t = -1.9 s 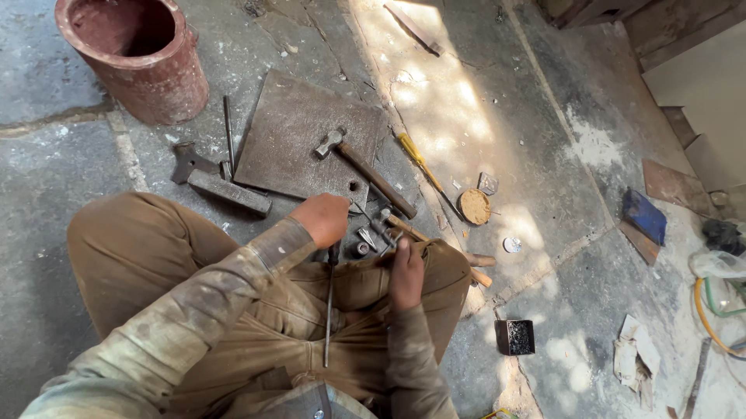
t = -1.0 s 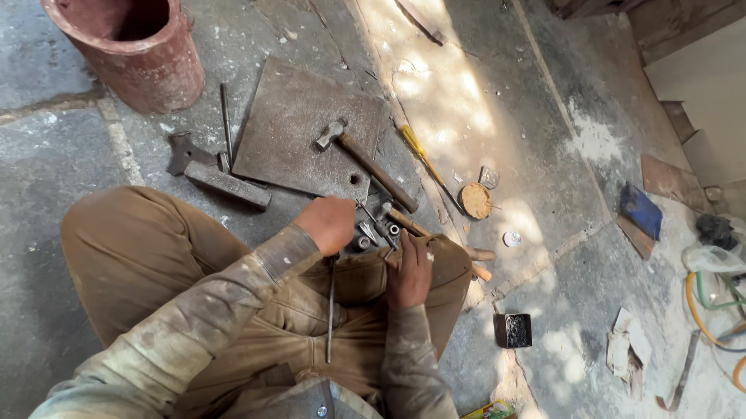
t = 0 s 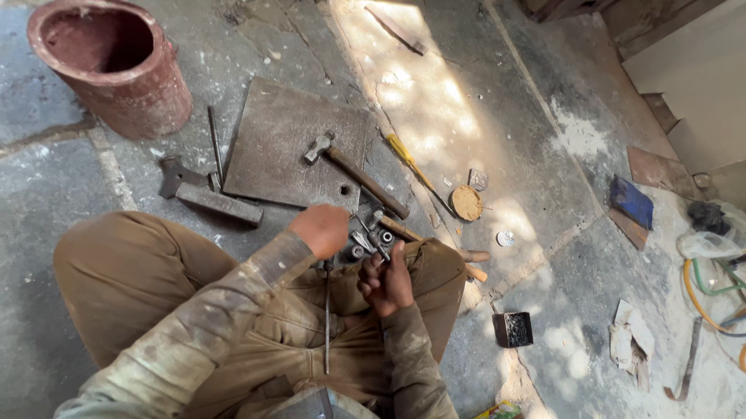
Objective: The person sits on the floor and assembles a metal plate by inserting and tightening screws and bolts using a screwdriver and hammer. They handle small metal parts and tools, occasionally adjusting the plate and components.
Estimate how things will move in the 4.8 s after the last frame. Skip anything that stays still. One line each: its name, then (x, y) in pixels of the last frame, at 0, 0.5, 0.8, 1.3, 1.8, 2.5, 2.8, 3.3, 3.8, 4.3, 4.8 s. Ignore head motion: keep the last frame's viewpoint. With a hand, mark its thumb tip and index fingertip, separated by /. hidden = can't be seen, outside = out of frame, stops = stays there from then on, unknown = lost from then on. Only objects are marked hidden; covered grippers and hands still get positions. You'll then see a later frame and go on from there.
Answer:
right hand: (380, 249)/(374, 240) (386, 248)/(390, 247) (405, 243)/(385, 244) (391, 242)/(382, 243) (397, 245)/(386, 249) (405, 242)/(379, 249) (401, 255)/(392, 251) (387, 265)/(398, 249) (400, 258)/(395, 243) (399, 260)/(390, 257) (399, 259)/(395, 249)

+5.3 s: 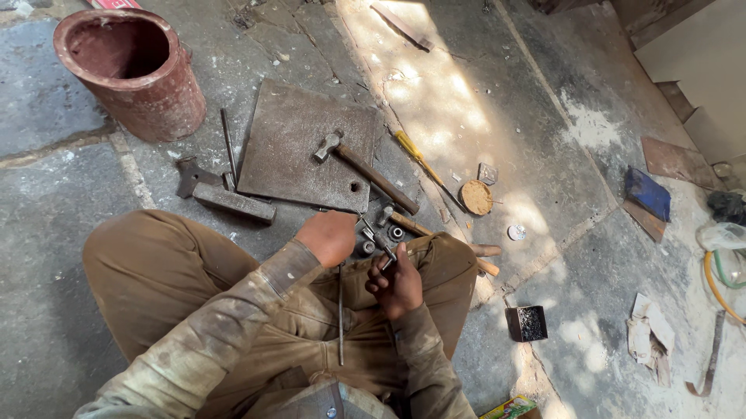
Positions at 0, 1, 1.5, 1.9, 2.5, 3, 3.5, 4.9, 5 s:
T-handle tap wrench: (385, 247) (470, 274) (474, 279) (464, 278) (475, 288) (480, 281) (477, 283) (474, 267) (477, 267)
rectangular metal lock plate: (340, 211) (433, 333) (403, 331) (395, 339) (403, 337) (405, 335) (407, 332) (407, 321) (409, 322)
left hand: (345, 232)/(347, 232) (451, 289)/(476, 268) (473, 286)/(477, 270) (466, 289)/(468, 277) (478, 297)/(474, 278) (479, 293)/(484, 274) (477, 291)/(485, 276) (475, 276)/(483, 259) (476, 279)/(482, 256)
right hand: (404, 248)/(383, 264) (483, 281)/(477, 279) (456, 294)/(473, 282) (445, 279)/(452, 272) (456, 289)/(462, 283) (459, 285)/(462, 276) (458, 285)/(462, 277) (456, 272)/(461, 263) (459, 271)/(463, 261)

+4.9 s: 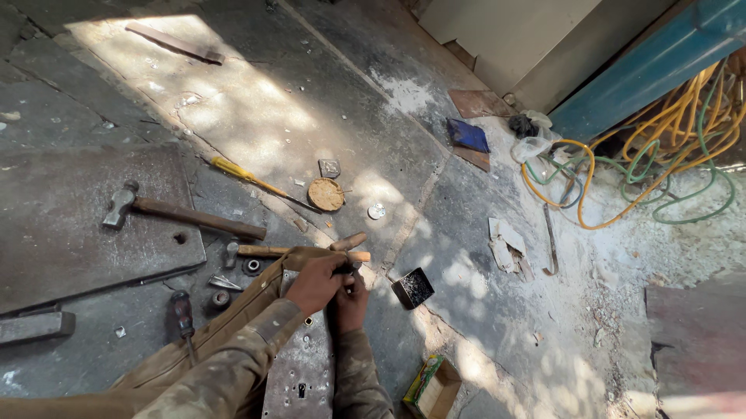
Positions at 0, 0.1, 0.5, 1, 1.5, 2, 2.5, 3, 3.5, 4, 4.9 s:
T-handle tap wrench: (347, 269) (350, 267) (349, 260) (351, 264) (354, 265) (355, 260) (355, 265) (211, 227) hidden hidden hidden
rectangular metal lock plate: (303, 355) (305, 356) (305, 354) (303, 354) (305, 356) (308, 353) (306, 352) (294, 347) (296, 350) (356, 297) (305, 317)
dark blue lock case: hidden hidden hidden hidden hidden hidden hidden hidden hidden (377, 258) (313, 281)
left hand: (351, 278)/(354, 256) (353, 280)/(352, 253) (353, 274)/(353, 249) (351, 275)/(357, 252) (352, 278)/(358, 254) (353, 275)/(352, 262) (352, 280)/(358, 260) (203, 241)/(194, 226) unknown
right hand: (338, 276)/(340, 264) (339, 275)/(341, 262) (339, 271)/(340, 262) (339, 273)/(341, 264) (340, 277)/(344, 268) (343, 277)/(347, 264) (345, 275)/(345, 268) (335, 302)/(338, 281) (330, 366)/(302, 355) (395, 284)/(378, 279) (347, 284)/(349, 267)

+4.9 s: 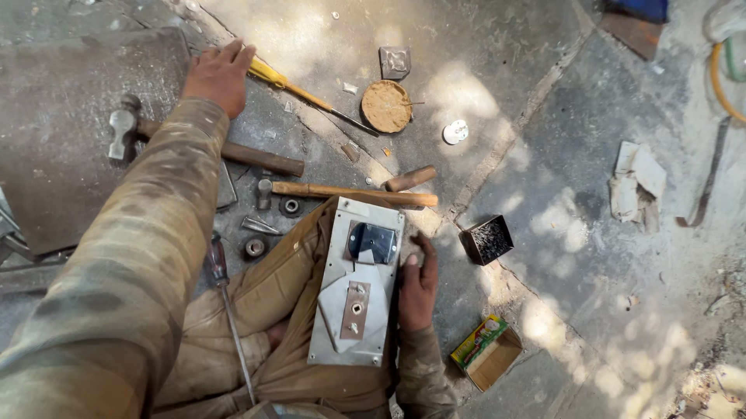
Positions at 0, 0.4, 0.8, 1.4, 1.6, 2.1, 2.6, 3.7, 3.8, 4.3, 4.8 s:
rectangular metal lock plate: (358, 283) (360, 293) (334, 353) (313, 403) (313, 403) (318, 373) (314, 377) (318, 362) (314, 362) (291, 406) (303, 374)
yellow-handled screwdriver: (301, 94) (305, 103) (77, 88) outside (509, 341) (488, 312) (508, 339) (458, 281) (469, 289) (417, 359) (339, 299)
dark blue lock case: (373, 243) (373, 251) (356, 296) stops
left hand: (230, 74)/(252, 44) (251, 80)/(254, 65) (52, 133)/(50, 116) outside/(470, 389) outside (497, 403)/(558, 383) (508, 415)/(583, 406) (486, 363)/(455, 294) (481, 384)/(474, 329) outside (349, 399)/(300, 353)
right hand: (413, 258)/(419, 234) (399, 241)/(388, 226) (384, 292)/(385, 274) (393, 314)/(416, 281) (379, 307)/(382, 295) (380, 294)/(380, 287) (374, 294)/(391, 263) (381, 287)/(379, 262) (378, 289)/(379, 260) (336, 302)/(355, 253) (319, 288)/(330, 256)

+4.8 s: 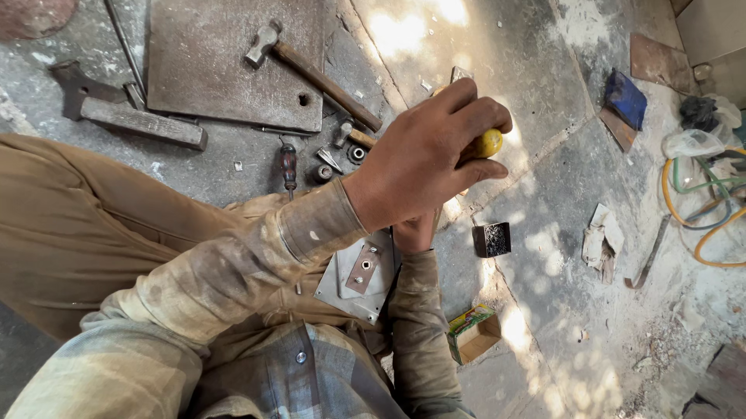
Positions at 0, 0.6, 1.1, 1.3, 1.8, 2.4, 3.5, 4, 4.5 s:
yellow-handled screwdriver: (476, 151) (460, 157) (462, 170) (445, 165) (426, 180) (384, 125) (188, 114) stops
left hand: (506, 180)/(501, 128) (467, 168)/(495, 119) (450, 165)/(488, 114) (448, 162)/(457, 114) (408, 186)/(423, 160) (400, 142)/(385, 132) (387, 220)/(390, 211) (390, 218)/(386, 207) (388, 220)/(389, 213)
right hand: (386, 202)/(404, 177) (383, 202)/(406, 173) (405, 182)/(407, 165) (387, 202)/(399, 180) (392, 210)/(390, 206) (426, 211)/(429, 204) (420, 238)/(430, 231) stops

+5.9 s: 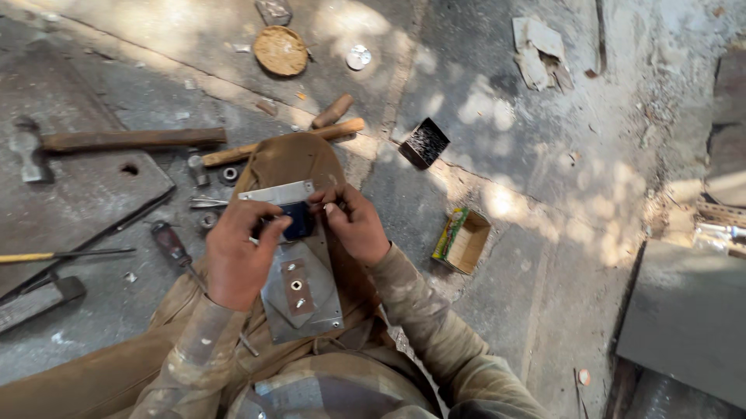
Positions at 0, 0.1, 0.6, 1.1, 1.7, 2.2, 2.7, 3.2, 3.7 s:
rectangular metal lock plate: (293, 263) (293, 263) (290, 269) (290, 268) (278, 253) (278, 253) (278, 253) (267, 240) (279, 247)
dark blue lock case: (296, 220) (296, 219) (298, 216) (300, 213) (391, 206) (401, 217) (401, 205) stops
small green and yellow cardboard box: (462, 241) (462, 241) (454, 242) (404, 209) (400, 201) stops
small round silver disc: (358, 56) (358, 56) (358, 56) (358, 56) (358, 56) (358, 56) (358, 56) (356, 53) (431, 192)
left hand: (286, 225)/(275, 214) (316, 235)/(310, 219) (306, 246)/(310, 199) (300, 226)/(303, 187) (384, 219)/(383, 188) (262, 213)/(263, 202) (206, 246)/(204, 237) (230, 259)/(227, 250) (256, 251)/(257, 246)
right hand: (326, 210)/(322, 205) (339, 213)/(331, 211) (454, 229)/(463, 234) (409, 207)/(407, 203) (392, 217)/(383, 201) (401, 217)/(408, 210) (367, 70)/(366, 43) (352, 60)/(354, 53) (422, 197)/(425, 179)

